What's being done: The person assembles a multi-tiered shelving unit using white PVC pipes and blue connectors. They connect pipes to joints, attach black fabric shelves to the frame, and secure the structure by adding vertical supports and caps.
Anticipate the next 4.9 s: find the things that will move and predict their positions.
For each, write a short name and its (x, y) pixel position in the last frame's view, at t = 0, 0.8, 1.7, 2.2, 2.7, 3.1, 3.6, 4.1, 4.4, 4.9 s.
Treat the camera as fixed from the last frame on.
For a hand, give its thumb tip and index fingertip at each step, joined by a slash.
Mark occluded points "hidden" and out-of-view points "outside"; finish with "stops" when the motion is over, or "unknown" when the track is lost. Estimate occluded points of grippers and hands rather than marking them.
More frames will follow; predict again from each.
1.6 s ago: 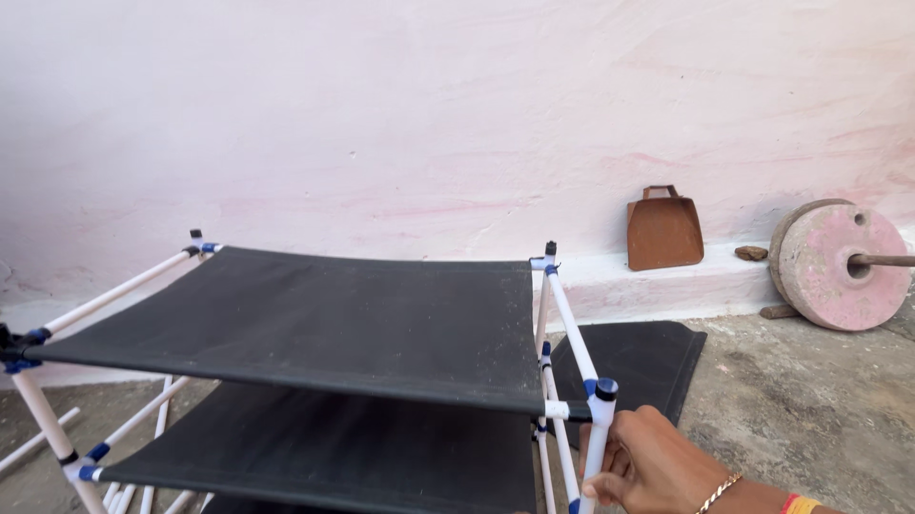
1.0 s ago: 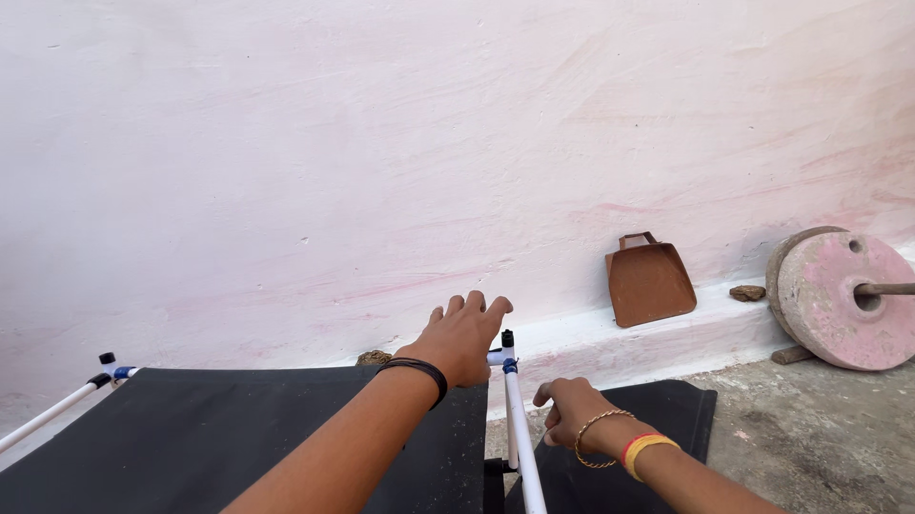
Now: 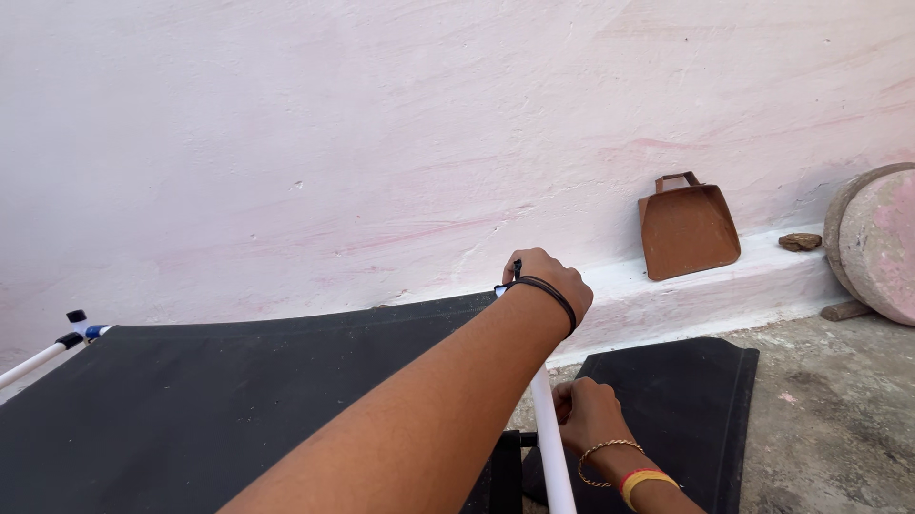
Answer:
left hand: (538, 322)/(544, 312) (540, 331)/(536, 318) (557, 314)/(561, 312) (560, 322)/(566, 317) (550, 330)/(562, 319) (550, 328)/(561, 317) (549, 323)/(558, 317) (549, 355)/(561, 341) (553, 349)/(566, 335) (491, 291)/(492, 273)
right hand: (546, 424)/(549, 412) (533, 420)/(545, 409) (544, 433)/(550, 413) (537, 425)/(545, 411) (540, 430)/(544, 417) (539, 433)/(543, 419) (543, 436)/(545, 423) (541, 439)/(545, 422) (546, 433)/(549, 415) (552, 366)/(563, 384)

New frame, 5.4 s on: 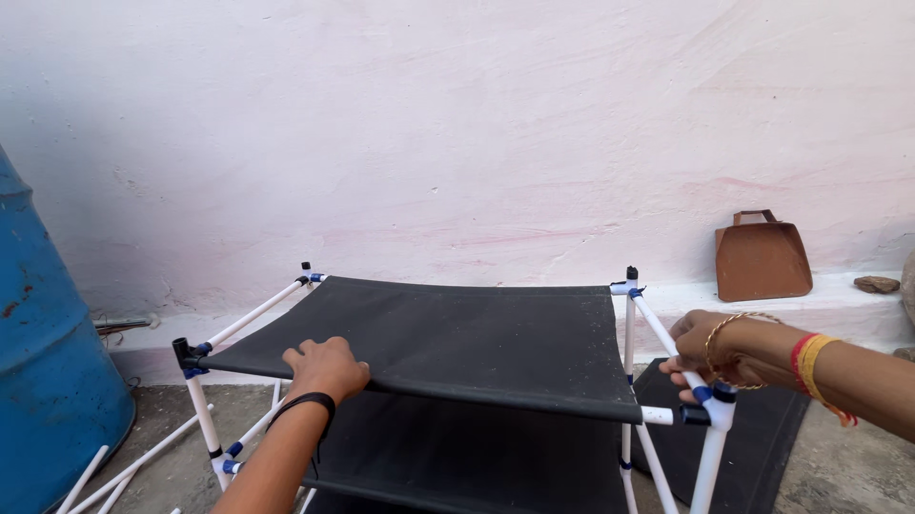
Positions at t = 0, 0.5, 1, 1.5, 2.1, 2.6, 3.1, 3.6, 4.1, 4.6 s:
longer white pipe with black tape band: hidden hidden hidden hidden outside outside (158, 483) (91, 205) (73, 238) outside
left hand: (367, 370)/(346, 365) (411, 427)/(420, 392) (274, 365)/(270, 311) (335, 412)/(336, 402) (209, 505)/(212, 497) outside (187, 444)/(196, 455) (136, 197)/(149, 191) (95, 219)/(110, 235) outside
right hand: (672, 360)/(671, 343) (645, 327)/(655, 289) (270, 385)/(278, 335) (284, 418)/(289, 391) outside/(203, 478) outside outside/(173, 505) (140, 277)/(164, 221) (113, 292)/(147, 266) outside

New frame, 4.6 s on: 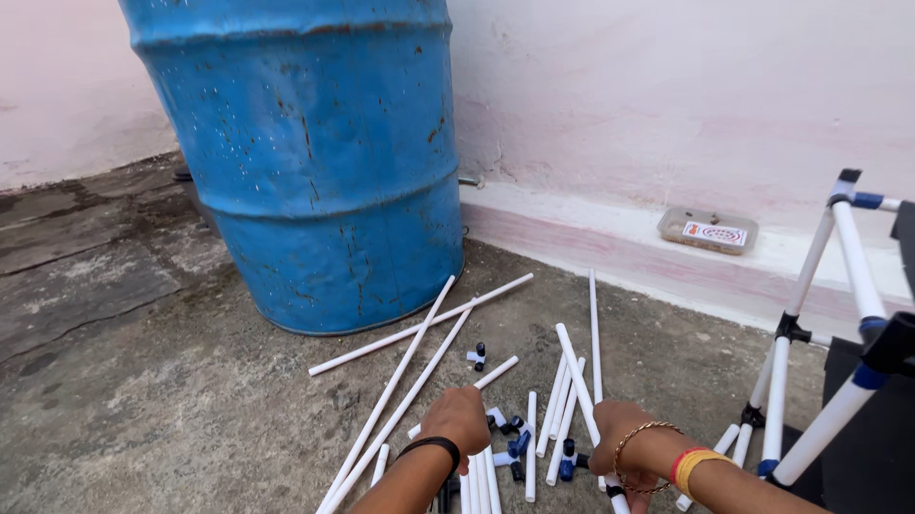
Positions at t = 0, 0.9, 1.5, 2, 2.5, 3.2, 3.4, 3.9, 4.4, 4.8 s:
longer white pipe with black tape band: (590, 420) (555, 475) (555, 475) (555, 475) hidden hidden hidden hidden hidden hidden
short white pipe with black tape band: (492, 483) (492, 483) (474, 481) (505, 383) outside outside outside (909, 77) (894, 85) (894, 82)
short plain white pipe: (483, 485) (471, 508) (459, 495) (464, 421) outside outside (910, 102) (890, 114) (873, 124) (853, 123)
left hand: (470, 436)/(473, 428) outside outside (451, 460)/(458, 462) outside (849, 214)/(809, 197) (850, 240)/(812, 217) (846, 245)/(797, 225) (838, 252)/(787, 237) (836, 250)/(785, 229)
right hand: (603, 462)/(609, 439) outside outside (497, 451)/(504, 446) (805, 49)/(803, 44) (859, 131)/(866, 127) (848, 141)/(859, 137) (846, 141)/(861, 136) (841, 159)/(856, 148) (847, 165)/(868, 156)

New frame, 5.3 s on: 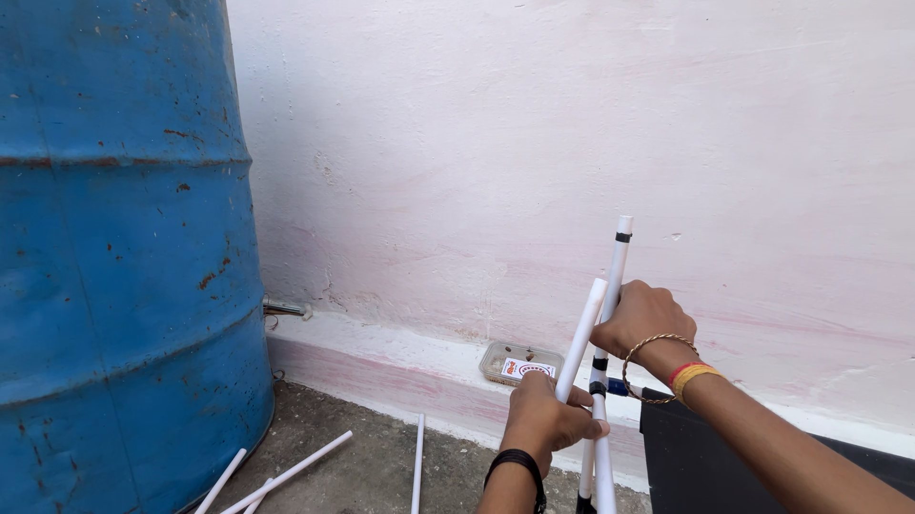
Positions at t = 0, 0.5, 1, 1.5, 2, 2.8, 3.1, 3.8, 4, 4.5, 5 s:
short plain white pipe: (576, 347) (594, 317) (671, 422) (643, 478) (633, 488) outside outside outside stops
left hand: (611, 427)/(574, 399) (581, 371)/(587, 351) (634, 437)/(636, 447) outside/(600, 505) outside (699, 296)/(672, 391) (689, 303)/(663, 390) outside outside outside outside
right hand: (590, 333)/(619, 326) (606, 337)/(620, 334) (606, 418)/(608, 404) (596, 479)/(610, 434) (596, 491)/(613, 444) outside outside outside outside outside outside

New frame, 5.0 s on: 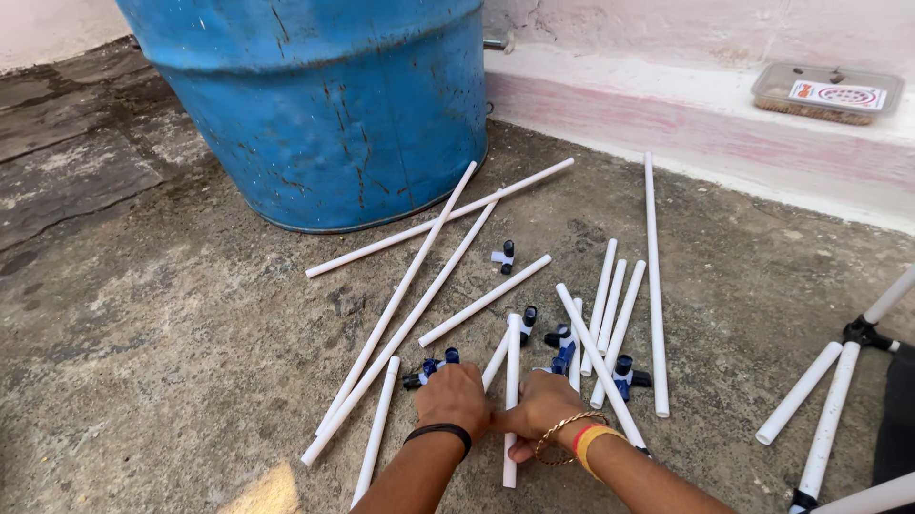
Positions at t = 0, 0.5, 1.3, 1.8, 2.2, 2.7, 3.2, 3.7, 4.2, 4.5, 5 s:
short plain white pipe: (486, 376) outside hidden hidden hidden hidden hidden hidden hidden hidden hidden
left hand: (487, 406)/(468, 387) outside/(591, 25) unknown
right hand: (490, 422)/(514, 427) (702, 31)/(699, 97) unknown

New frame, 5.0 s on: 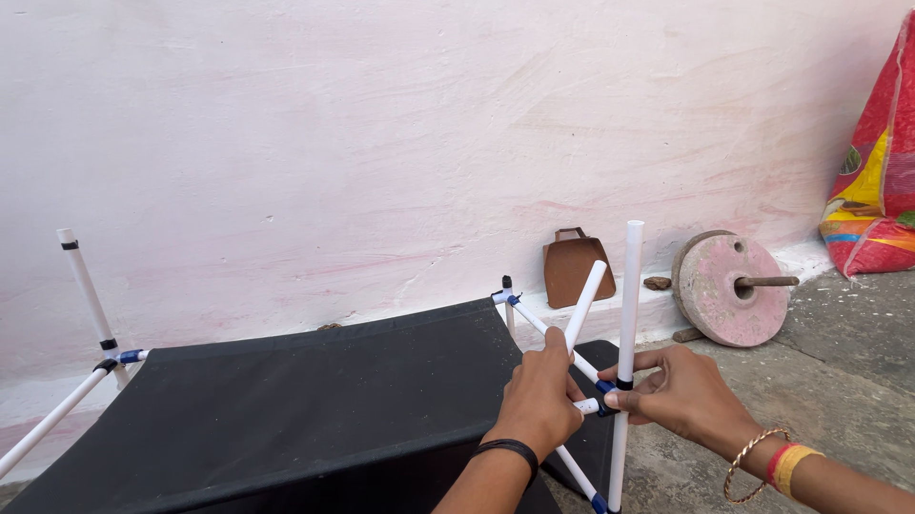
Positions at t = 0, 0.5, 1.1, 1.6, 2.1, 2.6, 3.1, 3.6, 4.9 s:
short plain white pipe: (573, 327) (572, 336) (560, 330) (567, 331) (558, 337) (517, 243) (541, 190) (566, 231) (527, 242)
left hand: (575, 413)/(566, 359) (577, 426)/(570, 373) (580, 419)/(560, 367) (539, 415)/(539, 354) (553, 444)/(542, 374) (532, 276)/(517, 282) (536, 249)/(531, 243) (530, 320)/(526, 301) (537, 321)/(534, 307)
right hand: (603, 401)/(608, 381) (603, 401)/(609, 382) (596, 400)/(606, 387) (592, 396)/(618, 388) (592, 416)/(618, 414) (642, 233)/(638, 242) (526, 221)/(531, 229) (551, 251)/(558, 245) (530, 272)/(533, 259)

